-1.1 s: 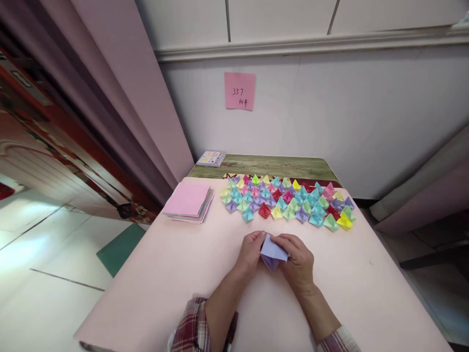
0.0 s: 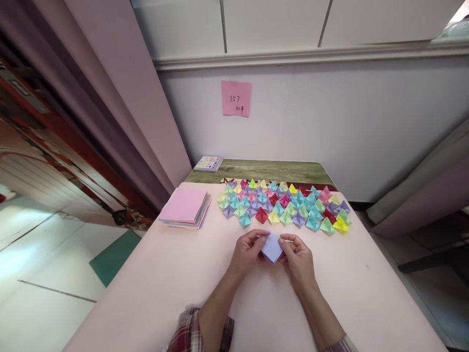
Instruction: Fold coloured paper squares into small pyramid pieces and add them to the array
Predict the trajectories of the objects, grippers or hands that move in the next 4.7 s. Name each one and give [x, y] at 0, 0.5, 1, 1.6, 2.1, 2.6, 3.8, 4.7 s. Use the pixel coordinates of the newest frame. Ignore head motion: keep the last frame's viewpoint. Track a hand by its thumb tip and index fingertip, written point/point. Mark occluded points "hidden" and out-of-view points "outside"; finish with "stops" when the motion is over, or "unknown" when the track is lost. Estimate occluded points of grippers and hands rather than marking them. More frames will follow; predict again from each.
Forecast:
left hand: [266, 238]/[269, 234] [267, 240]/[268, 231] [271, 249]/[268, 236] [269, 241]/[267, 240] [269, 240]/[264, 233] [265, 237]/[262, 237] [263, 236]/[260, 238] [271, 248]/[269, 249]
right hand: [281, 239]/[281, 239] [277, 245]/[277, 233] [274, 248]/[276, 238] [278, 244]/[278, 242] [278, 241]/[283, 238] [271, 245]/[270, 239] [273, 245]/[271, 248] [283, 241]/[279, 243]

